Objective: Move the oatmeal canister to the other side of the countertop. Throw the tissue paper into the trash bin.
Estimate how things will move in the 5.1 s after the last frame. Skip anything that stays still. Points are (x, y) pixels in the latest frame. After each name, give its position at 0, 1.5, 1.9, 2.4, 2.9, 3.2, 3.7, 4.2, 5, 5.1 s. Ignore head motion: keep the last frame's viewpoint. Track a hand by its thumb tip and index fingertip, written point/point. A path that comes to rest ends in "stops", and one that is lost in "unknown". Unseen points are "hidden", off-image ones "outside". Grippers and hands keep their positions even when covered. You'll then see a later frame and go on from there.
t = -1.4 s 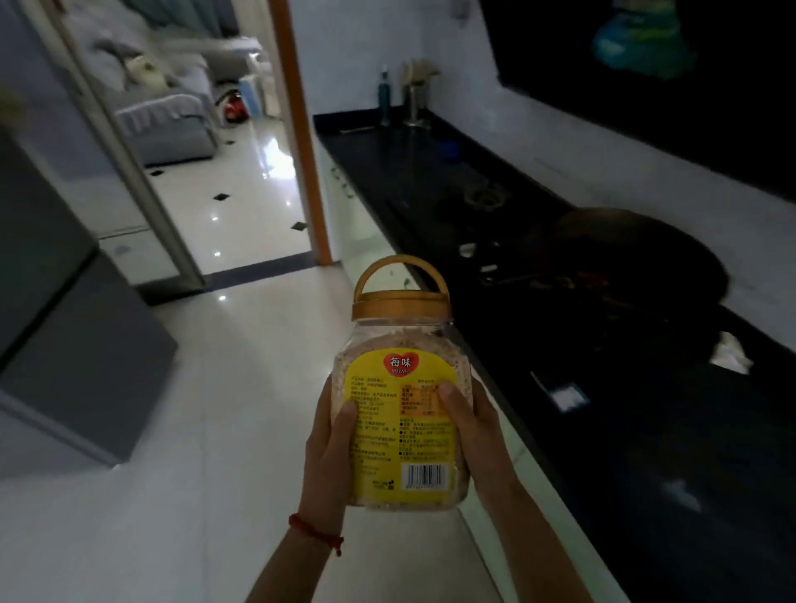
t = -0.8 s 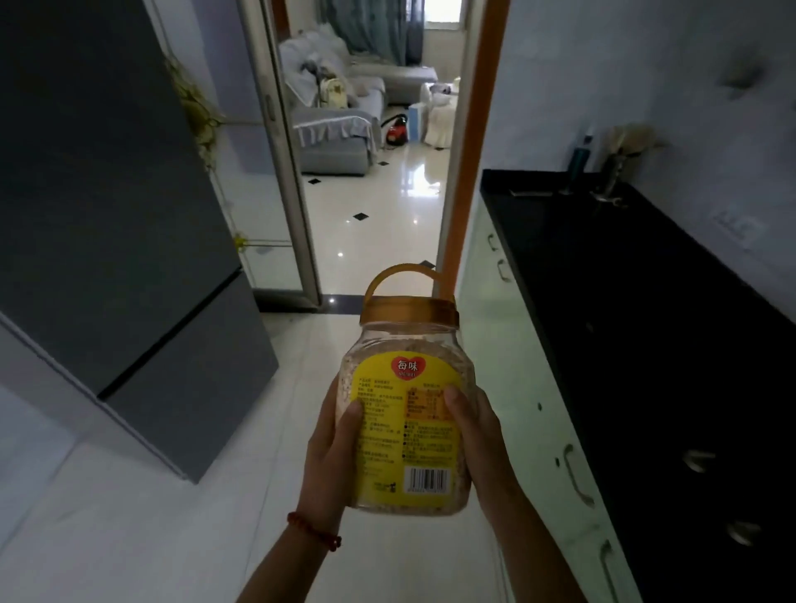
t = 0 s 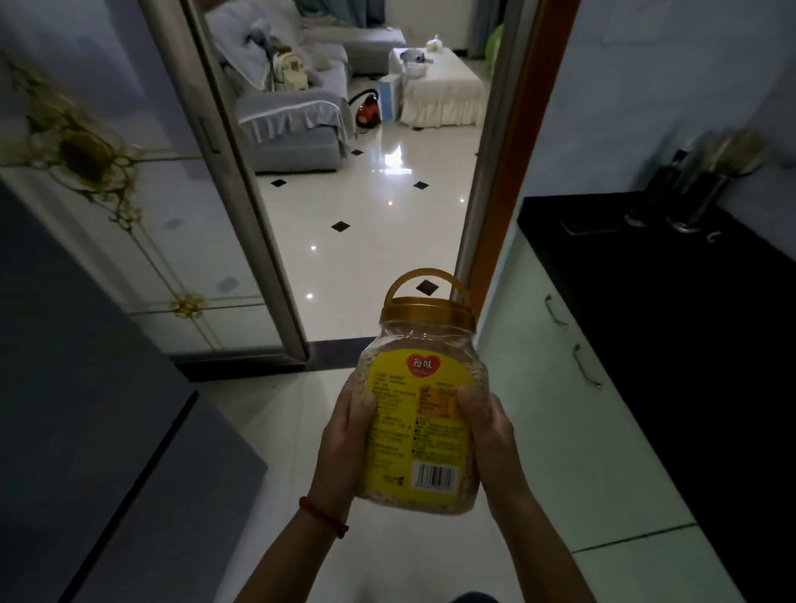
oatmeal canister with yellow label and gold lid: (420, 408) (696, 270) (719, 253) (745, 252) (769, 253) (774, 257) (770, 254) (770, 254) hidden hidden
left hand: (383, 393)/(378, 370) (703, 223)/(705, 231) (734, 206)/(726, 218) (739, 217)/(741, 218) (757, 230)/(754, 224) (752, 239)/(754, 226) (746, 270)/(749, 270) (760, 409)/(766, 421) outside outside
right hand: (450, 390)/(446, 379) (728, 241)/(730, 260) (737, 226)/(756, 251) (732, 245)/(785, 251) (756, 252)/outside (764, 255)/outside (793, 311)/outside (753, 517)/(762, 541) outside outside

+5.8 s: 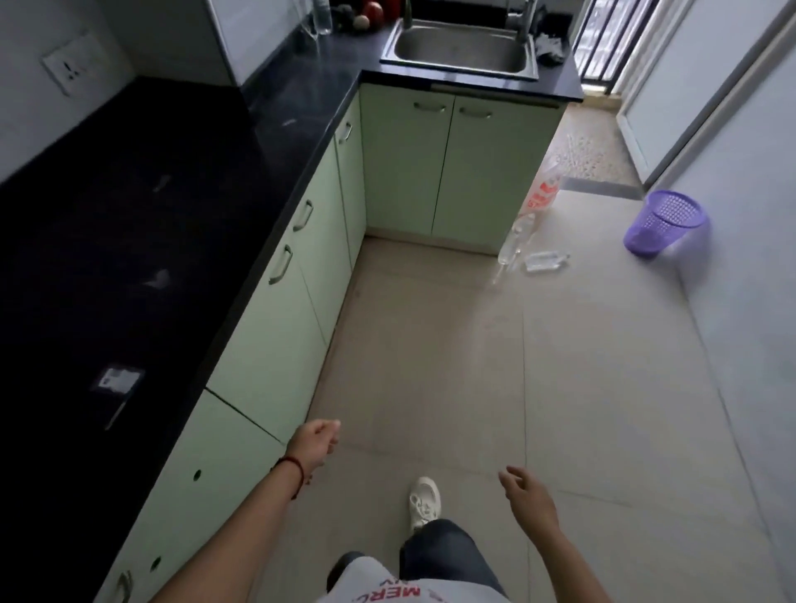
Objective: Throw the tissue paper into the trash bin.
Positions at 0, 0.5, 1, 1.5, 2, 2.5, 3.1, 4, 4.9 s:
crumpled white tissue: hidden outside outside outside outside outside outside (224, 152) (565, 182)
left hand: (338, 422)/(340, 431) (314, 348)/(321, 353) (313, 261)/(320, 260) (274, 278)/(275, 281) (195, 284)/(183, 308) (141, 318)/(126, 338) (146, 322)/(118, 335) (171, 231)/(158, 255) (454, 168)/(453, 174)
right hand: (499, 473)/(502, 469) (439, 295)/(442, 297) (400, 241)/(403, 246) (302, 194)/(297, 199) (197, 216)/(187, 221) (20, 260)/(8, 263) outside (226, 158)/(226, 156) (560, 186)/(562, 190)

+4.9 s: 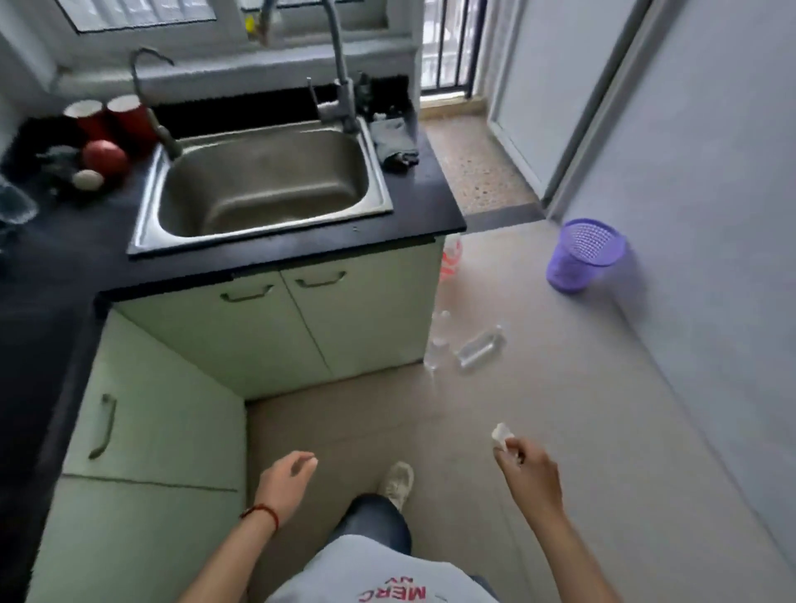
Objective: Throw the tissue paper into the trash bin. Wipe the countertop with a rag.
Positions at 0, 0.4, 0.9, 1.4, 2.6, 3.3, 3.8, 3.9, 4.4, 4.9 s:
crumpled white tissue: (502, 438) (593, 426) (682, 356) (694, 231) (637, 176) (620, 184) hidden hidden hidden hidden
left hand: (313, 464)/(316, 464) (432, 342)/(429, 346) (550, 277)/(547, 283) (549, 243)/(546, 250) (579, 191)/(575, 199) (568, 212)/(572, 213) (586, 303)/(591, 297) (590, 326)/(595, 322) (675, 496)/(680, 488) outside
right hand: (498, 453)/(503, 455) (588, 427)/(586, 441) (675, 353)/(682, 367) (690, 227)/(695, 244) (648, 176)/(651, 181) (626, 189)/(625, 195) (589, 214)/(587, 219) (584, 229)/(582, 233) (539, 325)/(537, 327) (477, 505)/(475, 505)

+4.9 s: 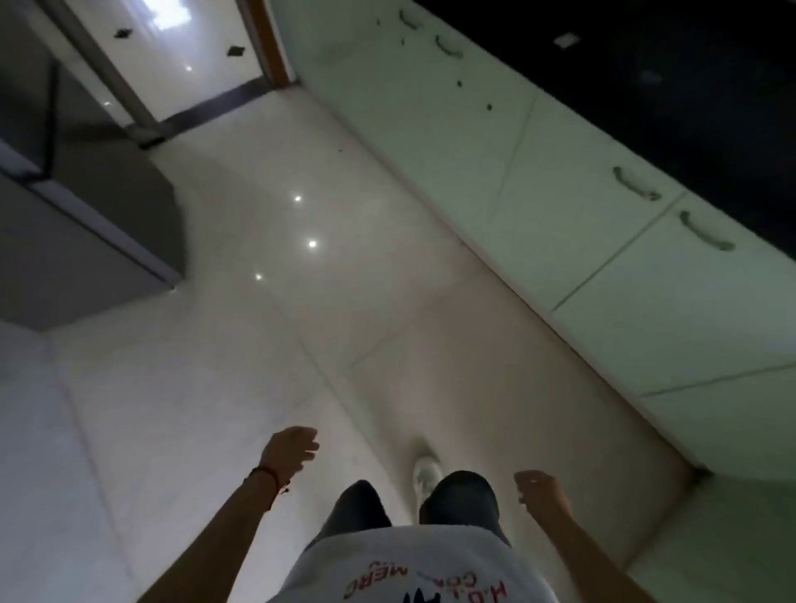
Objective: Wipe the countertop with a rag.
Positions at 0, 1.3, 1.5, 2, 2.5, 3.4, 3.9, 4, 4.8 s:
left hand: (312, 433)/(318, 440) (218, 136)/(225, 145) (203, 110)/(209, 122) (164, 30)/(170, 43) outside outside outside stops
right hand: (522, 490)/(517, 489) (330, 103)/(336, 113) (296, 59)/(299, 67) (270, 28)/(276, 38) outside outside outside outside outside

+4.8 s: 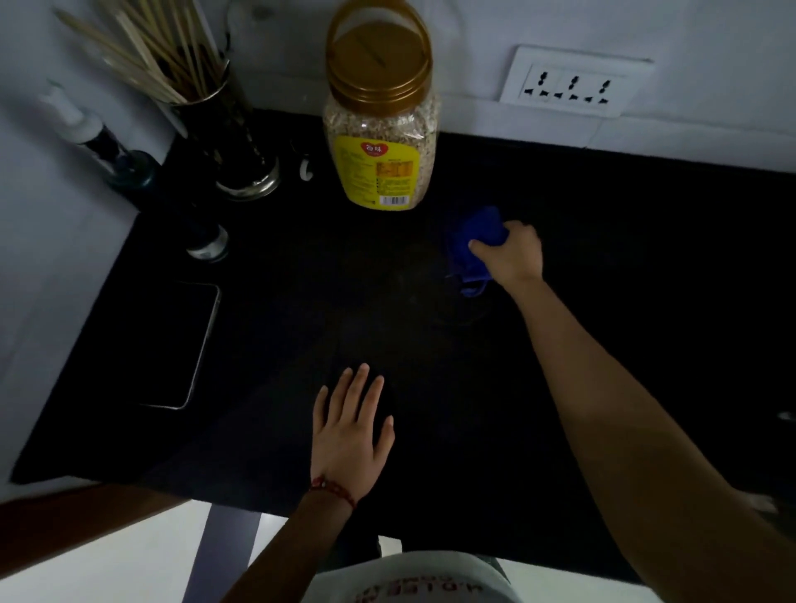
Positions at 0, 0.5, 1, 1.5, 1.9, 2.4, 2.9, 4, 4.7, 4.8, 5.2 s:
folded blue rag: (476, 244) (542, 452) outside outside outside outside outside outside outside outside outside
left hand: (388, 409)/(376, 380) (400, 452)/(406, 421) outside outside outside outside outside outside outside outside outside
right hand: (469, 242)/(494, 233) (541, 452)/(571, 451) outside outside outside outside outside outside outside outside outside

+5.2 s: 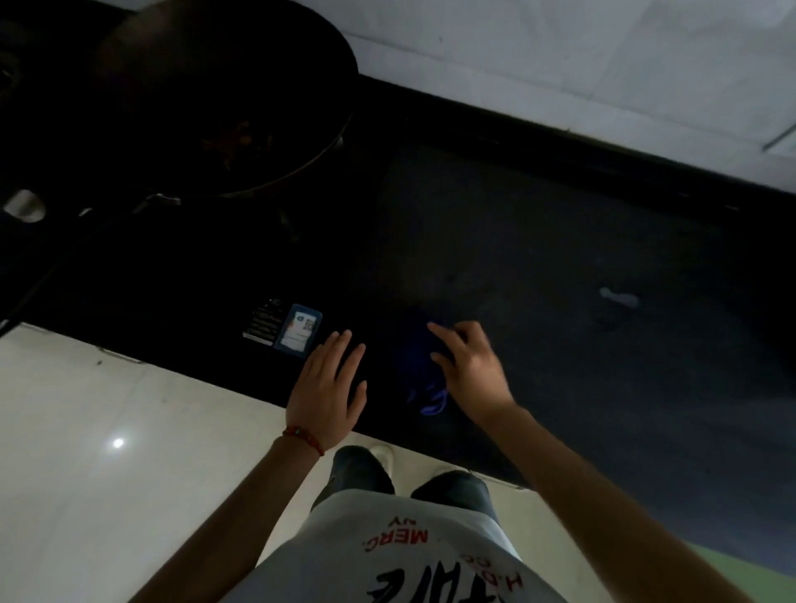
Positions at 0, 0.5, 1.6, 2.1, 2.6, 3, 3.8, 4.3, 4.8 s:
folded blue rag: (420, 358) (451, 323) (639, 346) (638, 287) (590, 328) (643, 372) outside outside (793, 471)
left hand: (365, 371)/(358, 348) (364, 370)/(357, 349) (561, 422)/(560, 389) (566, 428)/(566, 396) (564, 429)/(564, 397) (564, 431)/(559, 400) (626, 483)/(647, 445) (665, 480)/(653, 444) (669, 482)/(654, 448)
right hand: (439, 351)/(434, 323) (472, 320)/(470, 289) (664, 343)/(682, 319) (664, 286)/(670, 261) (610, 326)/(606, 299) (671, 368)/(671, 345) outside outside outside

